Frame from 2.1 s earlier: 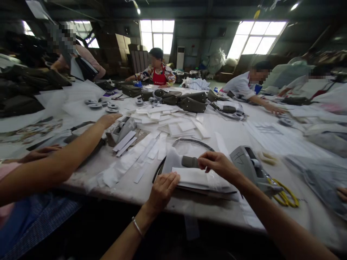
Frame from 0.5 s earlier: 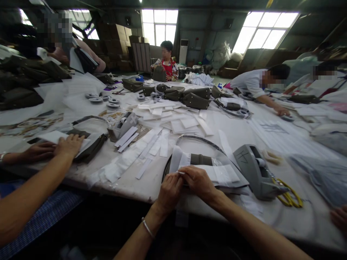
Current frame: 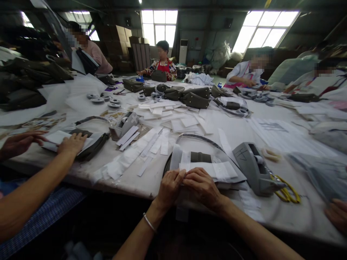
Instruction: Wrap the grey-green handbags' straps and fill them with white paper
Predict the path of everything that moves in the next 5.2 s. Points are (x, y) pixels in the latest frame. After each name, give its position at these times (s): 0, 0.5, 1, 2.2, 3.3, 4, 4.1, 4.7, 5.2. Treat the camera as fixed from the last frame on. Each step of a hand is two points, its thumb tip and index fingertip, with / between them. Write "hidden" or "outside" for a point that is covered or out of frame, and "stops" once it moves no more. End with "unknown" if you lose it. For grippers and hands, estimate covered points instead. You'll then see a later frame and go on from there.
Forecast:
white paper strip: (182, 213) (182, 213) (175, 216) (175, 212) (175, 212) (175, 212) (175, 212) (183, 194) (184, 194)
left hand: (182, 178)/(185, 171) (179, 177)/(185, 169) (180, 172)/(183, 164) (182, 173)/(183, 160) (180, 174)/(188, 169) (183, 175)/(186, 174) stops
right hand: (187, 185)/(182, 185) (186, 204)/(178, 201) (179, 218)/(172, 220) (191, 176)/(188, 176) (191, 176)/(185, 172) (189, 182)/(185, 183) (187, 202)/(180, 199) (190, 196)/(187, 198) (191, 189)/(184, 190)

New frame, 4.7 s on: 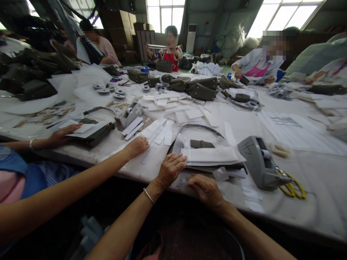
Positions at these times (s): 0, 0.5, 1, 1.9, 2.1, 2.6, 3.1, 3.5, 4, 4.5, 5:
white paper strip: (183, 182) (185, 182) (185, 155) (186, 153) (187, 153) (187, 151) (185, 152) (186, 152) (187, 151) (189, 152) (186, 152)
left hand: (184, 166)/(187, 165) (183, 167)/(188, 165) (186, 164)/(187, 165) (186, 158)/(184, 161) (186, 156)/(184, 156) (192, 166)/(194, 161) (191, 168)/(193, 162) (190, 169)/(193, 161) stops
right hand: (190, 184)/(187, 186) (192, 178)/(185, 179) (183, 157)/(187, 158) (189, 152)/(190, 154) (191, 153)/(191, 154) (193, 152)/(192, 154) (191, 151)/(192, 153) (190, 148)/(192, 146) (268, 151)/(266, 152) (274, 164)/(273, 166) (294, 193)/(297, 199)

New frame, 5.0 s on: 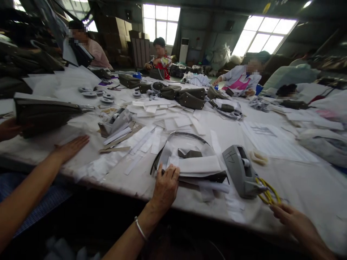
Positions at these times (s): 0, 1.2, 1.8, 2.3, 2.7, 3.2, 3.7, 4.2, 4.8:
left hand: (177, 178)/(182, 168) (177, 176)/(181, 168) (180, 177)/(181, 169) (202, 179)/(208, 173) (201, 179)/(207, 176) (199, 179)/(208, 175) (205, 180)/(209, 176) stops
right hand: (273, 202)/(277, 209) (174, 157)/(175, 150) (206, 170)/(201, 164) (213, 182)/(207, 173) (201, 158)/(196, 151) (192, 144)/(190, 145) (216, 164)/(209, 161) (225, 159)/(222, 158) (213, 156)/(209, 158)

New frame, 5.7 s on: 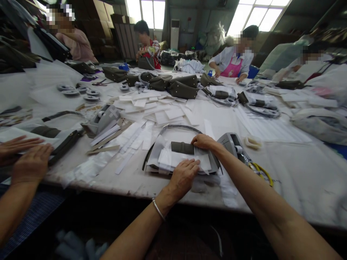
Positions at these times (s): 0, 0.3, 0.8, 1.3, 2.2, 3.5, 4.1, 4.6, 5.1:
white paper strip: (199, 185) (199, 185) (203, 186) (202, 186) (210, 180) (201, 174) (208, 175) (211, 174) (210, 176)
left hand: (195, 171)/(200, 169) (195, 172)/(199, 162) (196, 172)/(202, 168) (196, 172)/(205, 168) (196, 178)/(205, 172) (197, 169)/(200, 170) (193, 180)/(198, 167) (192, 169)/(198, 165) (199, 175)/(204, 169)
right hand: (196, 145)/(191, 145) (197, 146)/(195, 148) (213, 188)/(213, 186) (204, 191)/(205, 190) (218, 184)/(219, 187) (207, 178)/(201, 167) (208, 170)/(203, 170) (208, 171)/(203, 169) (208, 174)/(203, 171)

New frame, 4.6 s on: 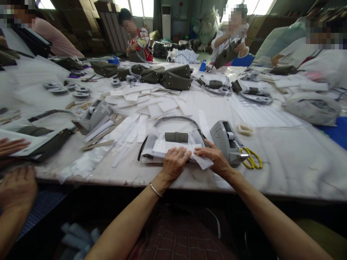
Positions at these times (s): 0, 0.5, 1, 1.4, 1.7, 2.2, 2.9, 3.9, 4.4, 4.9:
grey-green handbag with white wrapping: (175, 146) (174, 146) (175, 146) (174, 145) (174, 146) (174, 146) (173, 147) (171, 148) (175, 148) (177, 153)
white paper strip: (203, 160) (202, 162) (201, 163) (198, 157) (198, 156) (197, 151) (193, 149) (187, 152) hidden hidden
left hand: (185, 157)/(191, 153) (192, 162)/(196, 156) (196, 163)/(196, 160) (194, 154)/(191, 158) (192, 155)/(194, 152) (197, 163)/(195, 157) (196, 162)/(194, 160) (140, 167)/(150, 155) (166, 141)/(162, 133) (168, 148)/(162, 137)
right hand: (200, 158)/(195, 156) (200, 161)/(195, 158) (205, 160)/(195, 160) (196, 151)/(196, 152) (194, 148)/(198, 152) (193, 144)/(197, 145) (191, 141)/(190, 140) (192, 154)/(188, 151) (183, 142)/(186, 133) (187, 147)/(189, 138)

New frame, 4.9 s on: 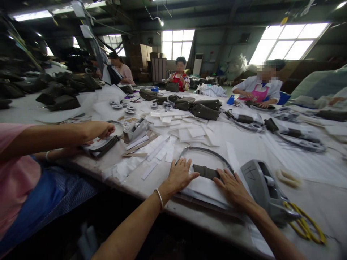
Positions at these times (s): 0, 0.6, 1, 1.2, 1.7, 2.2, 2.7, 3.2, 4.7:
brown cardboard hang tag: hidden hidden hidden hidden hidden hidden (148, 131) (177, 157) (186, 186)
left hand: (197, 174)/(191, 161) (171, 162)/(171, 156) (155, 154)/(156, 152) (156, 153)/(157, 151) (159, 137)/(156, 134) (154, 129)/(151, 127) (149, 122)/(150, 125) (183, 145)/(180, 148) (178, 178)/(181, 171)
right hand: (216, 179)/(217, 170) (218, 180)/(219, 171) (218, 181)/(220, 172) (218, 182)/(220, 172) (217, 181)/(219, 172) (216, 181)/(218, 172) (217, 180)/(218, 172) (177, 165)/(179, 155) (191, 180)/(194, 184)

